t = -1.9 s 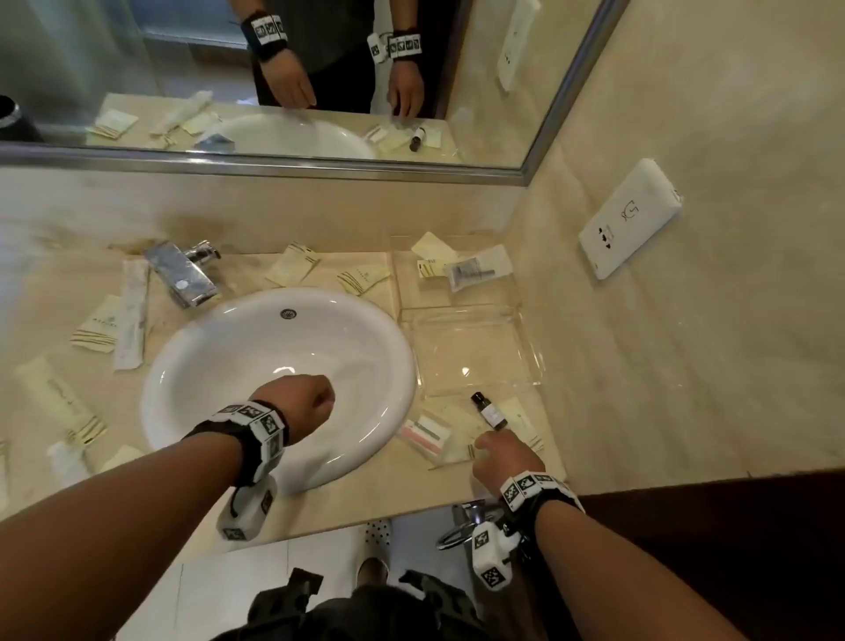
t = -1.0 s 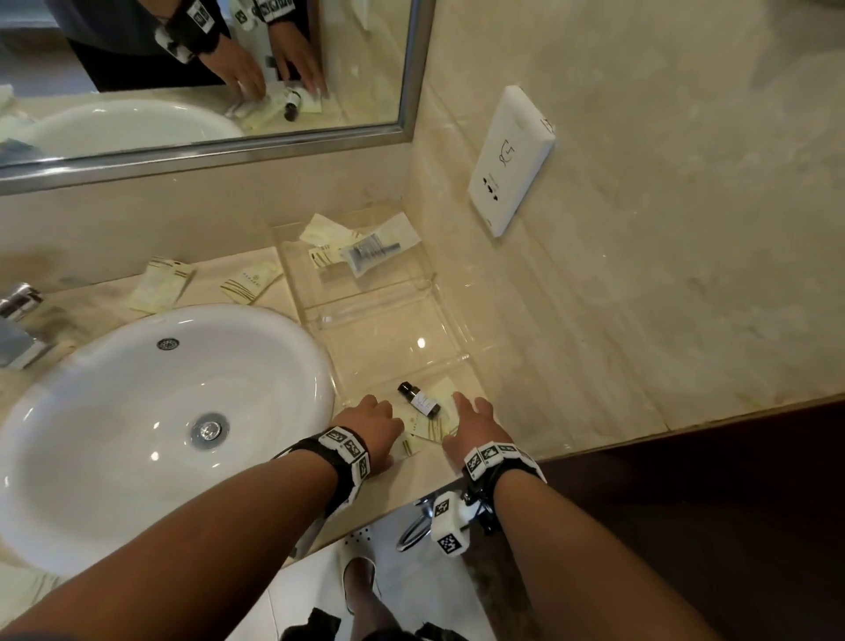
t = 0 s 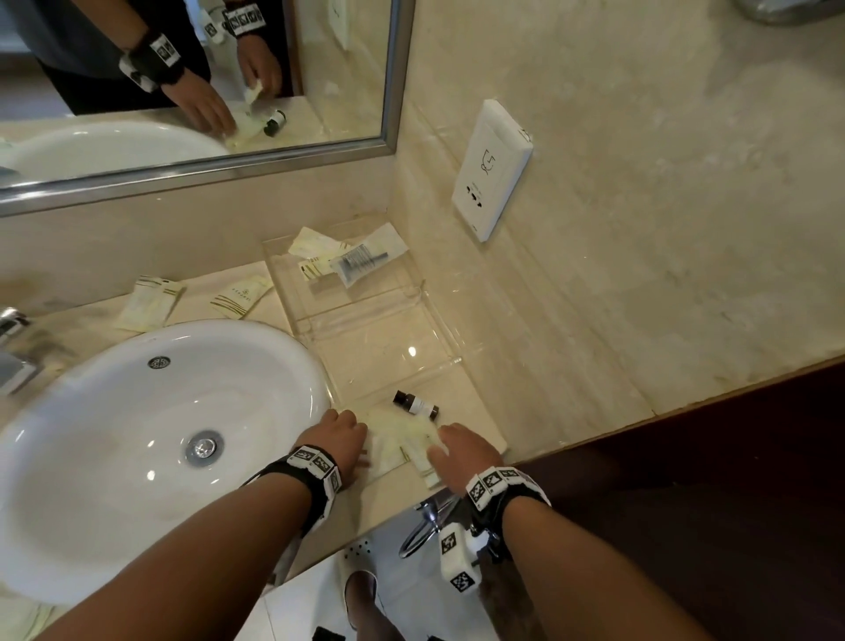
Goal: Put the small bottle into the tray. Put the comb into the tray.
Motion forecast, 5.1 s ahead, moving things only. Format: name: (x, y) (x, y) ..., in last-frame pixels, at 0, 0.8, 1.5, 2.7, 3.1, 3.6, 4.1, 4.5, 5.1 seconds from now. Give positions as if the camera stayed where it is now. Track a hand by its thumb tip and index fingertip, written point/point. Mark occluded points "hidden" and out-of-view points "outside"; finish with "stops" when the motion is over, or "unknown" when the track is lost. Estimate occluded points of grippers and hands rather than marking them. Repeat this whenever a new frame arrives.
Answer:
small yellow striped packet: (422, 453) (378, 458) (407, 433) (344, 355) (333, 358) (335, 356) (320, 338) (360, 348) (346, 336)
clear packet with pink stripe: hidden hidden (349, 431) (340, 383) hidden hidden hidden (290, 339) (302, 327)
left hand: (357, 463)/(358, 433) (349, 467)/(346, 439) (362, 415)/(335, 413) (343, 347)/(311, 354) (321, 344)/(298, 354) (326, 351)/(322, 352) (311, 337)/(288, 352) (285, 344)/(278, 354) (304, 337)/(286, 297)
right hand: (433, 442)/(440, 450) (397, 466)/(398, 439) (414, 437)/(412, 404) (336, 363)/(340, 337) (364, 363)/(356, 346) (366, 341)/(355, 336) (333, 327)/(348, 340) (380, 347)/(380, 334) (363, 338)/(364, 325)

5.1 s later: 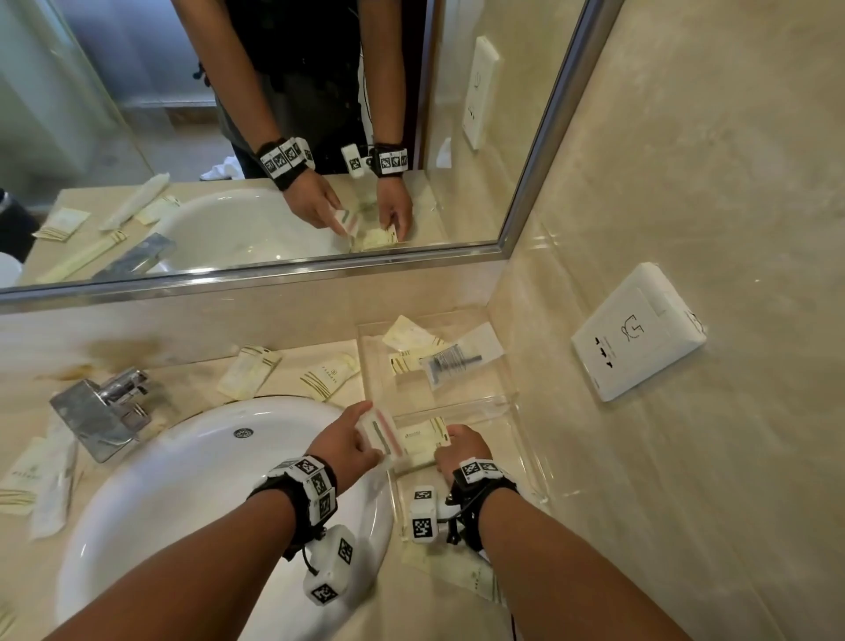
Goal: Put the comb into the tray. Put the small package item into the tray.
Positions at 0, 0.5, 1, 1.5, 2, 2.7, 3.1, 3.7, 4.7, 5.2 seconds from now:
clear packet with pink stripe: (380, 435) (393, 436) (423, 428) (443, 474) (436, 480) (436, 471) (424, 442) (419, 447) hidden hidden
left hand: (381, 451)/(371, 399) (387, 448)/(388, 409) (410, 440)/(412, 422) (399, 450)/(405, 442) (403, 464)/(412, 452) (407, 466)/(412, 462) (402, 446)/(411, 429) (402, 459)/(407, 446) (267, 434)/(261, 415) (254, 409)/(256, 383)
right hand: (441, 450)/(443, 430) (443, 472)/(431, 446) (434, 443)/(439, 442) (471, 469)/(449, 458) (464, 476)/(447, 456) (459, 463)/(444, 450) (451, 436)/(443, 424) (442, 447)/(435, 436) (311, 430)/(308, 415) (304, 412)/(296, 386)

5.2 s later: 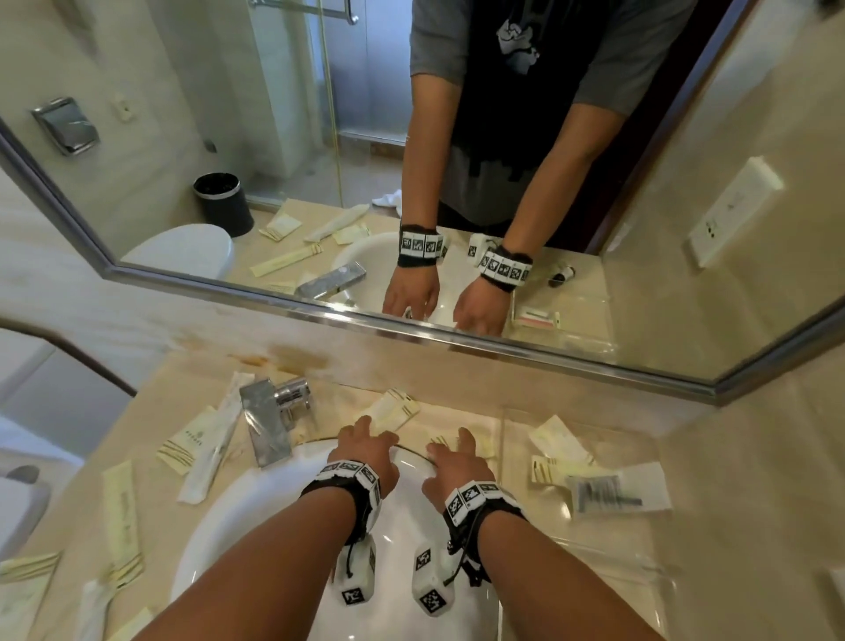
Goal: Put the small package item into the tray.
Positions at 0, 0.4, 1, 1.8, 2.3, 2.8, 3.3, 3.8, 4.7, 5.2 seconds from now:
small yellow striped packet: (391, 411) (391, 411) (396, 403) (464, 460) (491, 485) (531, 528) (584, 570) (602, 591) stops
small yellow striped packet: (461, 443) (461, 443) (439, 431) (458, 468) (479, 496) (512, 540) (570, 573) (590, 591) stops
left hand: (390, 462)/(396, 433) (393, 460)/(405, 437) (395, 430)/(398, 417) (442, 445)/(464, 442) (469, 493)/(508, 485) (529, 547)/(520, 538) (555, 572)/(561, 541) (562, 613)/(567, 588) (561, 637)/(559, 606) (554, 621)/(554, 607)
right hand: (433, 484)/(429, 449) (428, 485)/(430, 453) (437, 430)/(433, 425) (488, 463)/(481, 459) (504, 498)/(504, 471) (538, 539)/(540, 523) (615, 574)/(613, 565) (644, 623)/(629, 598) outside/(586, 614) outside/(588, 585)

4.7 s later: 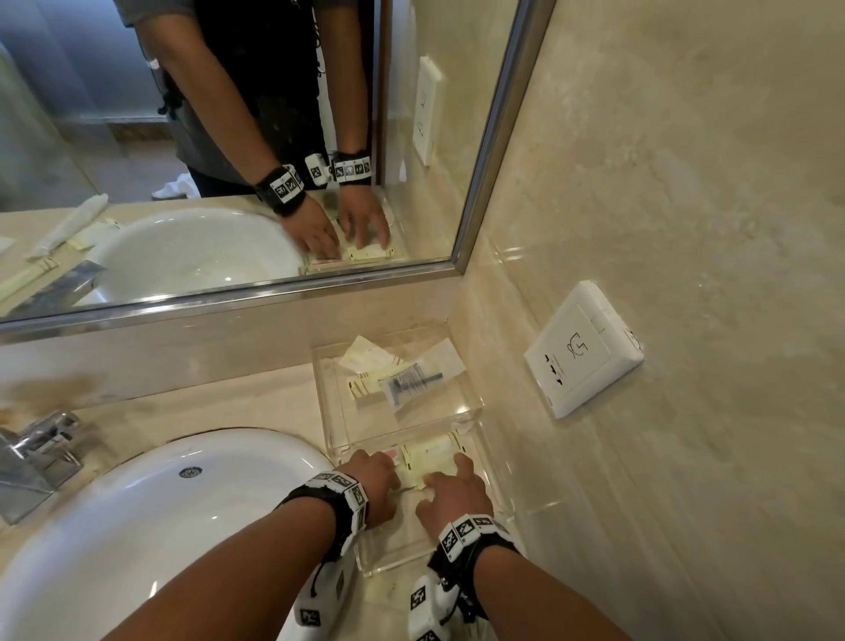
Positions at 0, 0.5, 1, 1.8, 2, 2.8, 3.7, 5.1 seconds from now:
small yellow striped packet: (433, 456) (433, 452) (405, 456) hidden hidden hidden hidden (440, 472)
small yellow striped packet: (430, 461) (431, 457) (408, 460) hidden hidden hidden hidden hidden
razor in translucent white packet: (422, 374) (422, 374) (422, 374) (422, 374) (422, 374) (440, 371) (427, 375) (468, 461)
long yellow striped packet: (374, 383) (374, 383) (374, 383) (374, 383) (374, 383) (404, 370) (381, 372) (420, 438)
small yellow striped packet: (367, 357) (367, 357) (367, 357) (367, 357) (367, 357) hidden (363, 382) (395, 434)
left hand: (398, 506)/(400, 485) (390, 498)/(395, 488) (388, 471)/(394, 461) (348, 392)/(350, 366) (354, 384)/(358, 358) (374, 388)/(363, 358) (372, 390)/(356, 378) (395, 444)/(389, 424)
right hand: (425, 502)/(424, 479) (421, 504)/(419, 457) (409, 470)/(411, 437) (380, 433)/(371, 397) (382, 435)/(377, 397) (389, 423)/(385, 393) (406, 414)/(415, 411) (478, 495)/(472, 476)

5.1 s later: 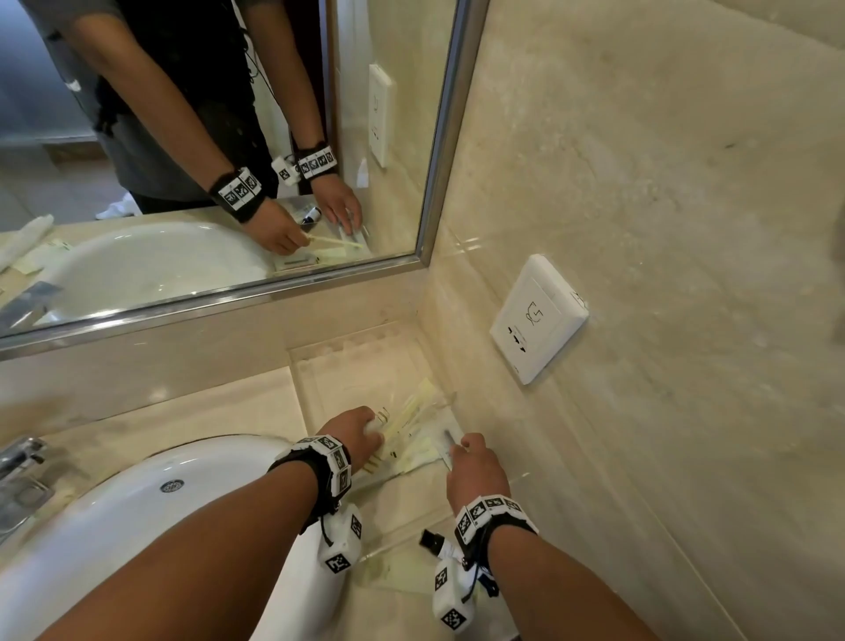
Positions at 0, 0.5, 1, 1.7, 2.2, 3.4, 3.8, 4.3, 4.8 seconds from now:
long yellow striped packet: (401, 423) (399, 439) (399, 441) (415, 436) (423, 484) (404, 511) stops
small yellow striped packet: (378, 423) (374, 437) (375, 438) (384, 440) (381, 439) (389, 455) (411, 457) (414, 443) (418, 439)
left hand: (379, 431)/(371, 414) (377, 446)/(367, 430) (379, 446)/(368, 425) (379, 455)/(382, 447) (362, 444)/(364, 441) (364, 449)/(379, 440) (381, 450)/(388, 440) (381, 459)/(391, 448) (388, 472)/(402, 438)
right hand: (461, 470)/(454, 455) (450, 476)/(449, 452) (438, 473)/(434, 456) (410, 446)/(408, 453) (427, 496)/(425, 497) (436, 496)/(424, 498) (434, 451)/(436, 442) (447, 437)/(442, 429) (444, 438)/(448, 413)

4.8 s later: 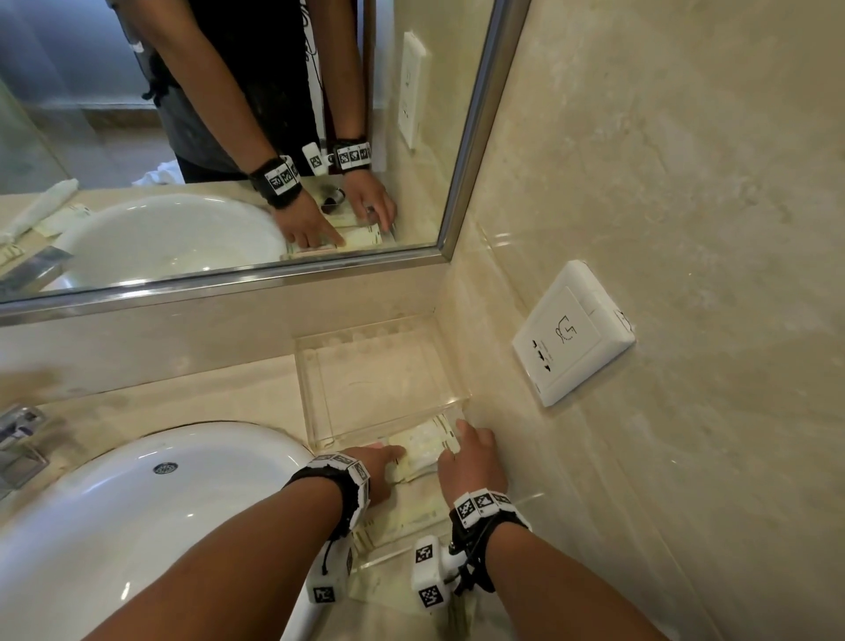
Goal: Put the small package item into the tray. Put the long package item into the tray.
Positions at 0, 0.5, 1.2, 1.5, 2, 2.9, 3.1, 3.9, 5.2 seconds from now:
left hand: (387, 480)/(406, 443) (390, 477)/(400, 439) (266, 486)/(267, 471) (150, 553)/(161, 531) outside outside outside outside outside
right hand: (451, 449)/(458, 422) (431, 479)/(422, 440) (373, 489)/(370, 438) (284, 526)/(282, 458) outside outside outside outside outside

